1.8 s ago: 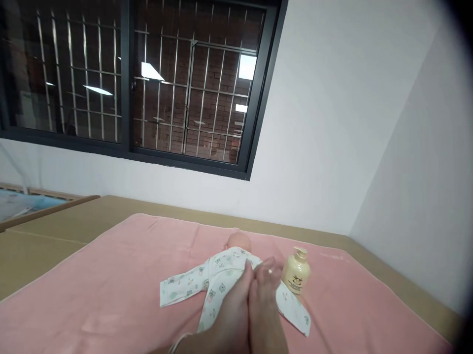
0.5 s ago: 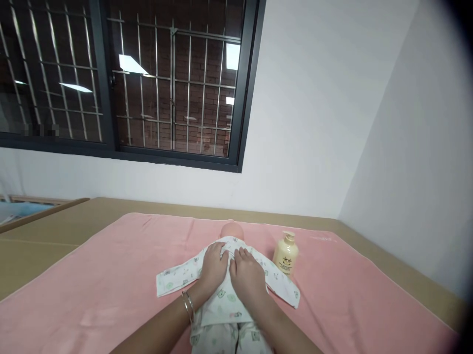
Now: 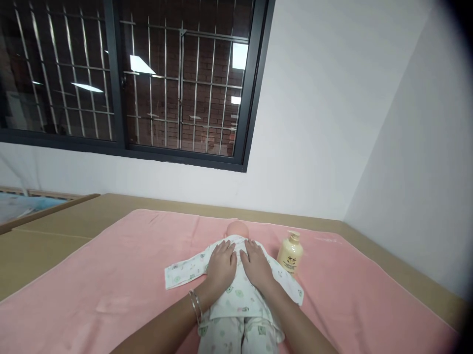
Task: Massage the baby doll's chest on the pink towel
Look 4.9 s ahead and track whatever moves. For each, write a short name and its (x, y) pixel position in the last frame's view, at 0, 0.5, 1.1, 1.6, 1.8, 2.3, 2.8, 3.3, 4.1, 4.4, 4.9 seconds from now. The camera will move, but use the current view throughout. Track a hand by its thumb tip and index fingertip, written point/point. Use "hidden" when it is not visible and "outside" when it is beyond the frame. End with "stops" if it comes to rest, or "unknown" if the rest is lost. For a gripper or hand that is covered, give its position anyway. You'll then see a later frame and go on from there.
right hand: (244, 250)/(245, 241) (244, 254)/(244, 250) (244, 255)/(244, 254) (245, 253)/(246, 243) (244, 253)/(245, 242) (246, 255)/(246, 243) (243, 253)/(245, 242) (241, 259)/(240, 251) (242, 255)/(242, 245) (243, 254)/(244, 243) (240, 260)/(241, 249)

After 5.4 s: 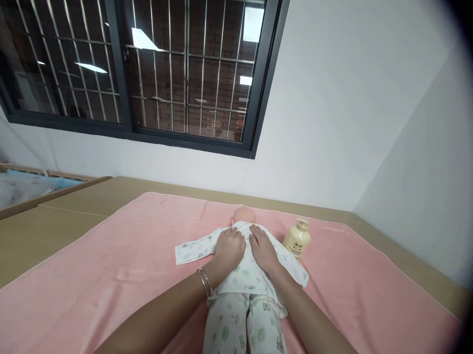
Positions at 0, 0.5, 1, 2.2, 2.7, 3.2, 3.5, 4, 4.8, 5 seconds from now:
left hand: (241, 237)/(241, 239) (241, 234)/(241, 227) (243, 238)/(243, 236) (240, 237)/(242, 233) (239, 237)/(238, 227) (239, 237)/(240, 227) (237, 233)/(242, 227) (235, 234)/(236, 223) (238, 234)/(237, 225) (249, 240)/(248, 227)
right hand: (251, 235)/(249, 226) (251, 240)/(250, 248) (249, 237)/(249, 227) (247, 237)/(247, 227) (246, 241)/(245, 231) (248, 239)/(247, 225) (246, 242)/(243, 229) (244, 242)/(242, 229) (247, 241)/(241, 229) (273, 225)/(269, 211)

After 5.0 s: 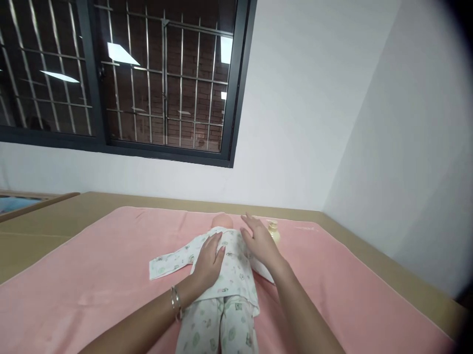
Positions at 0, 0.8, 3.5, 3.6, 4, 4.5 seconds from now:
left hand: (223, 246)/(223, 234) (251, 215)/(259, 217) unknown
right hand: (243, 229)/(241, 217) (271, 225)/(264, 218) (212, 279)/(207, 232) (217, 265)/(217, 223) (189, 307)/(177, 266) (223, 244)/(221, 234)

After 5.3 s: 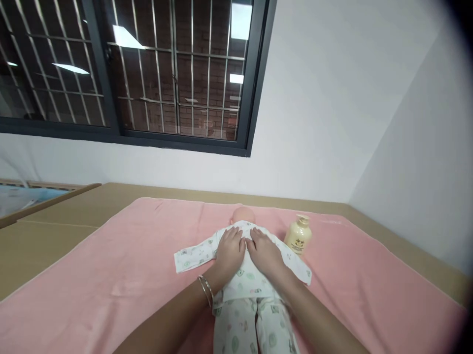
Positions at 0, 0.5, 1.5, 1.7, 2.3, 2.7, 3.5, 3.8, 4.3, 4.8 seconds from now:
right hand: (249, 238)/(249, 231) (248, 246)/(248, 233) (250, 238)/(248, 230) (250, 238)/(248, 227) (251, 240)/(248, 239) (251, 238)/(249, 227) (251, 239)/(247, 228) (253, 240)/(248, 235) (253, 240)/(248, 231) (250, 243)/(247, 243)

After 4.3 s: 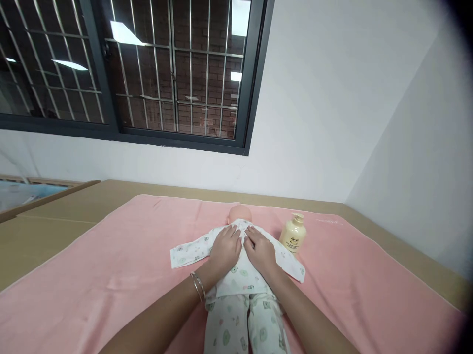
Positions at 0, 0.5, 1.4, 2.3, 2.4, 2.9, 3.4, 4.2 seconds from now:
right hand: (248, 238)/(243, 230) (245, 241)/(242, 241) (249, 239)/(244, 236) (249, 237)/(249, 225) (249, 237)/(248, 225) (248, 242)/(243, 233) (248, 239)/(246, 227) (243, 241)/(241, 225)

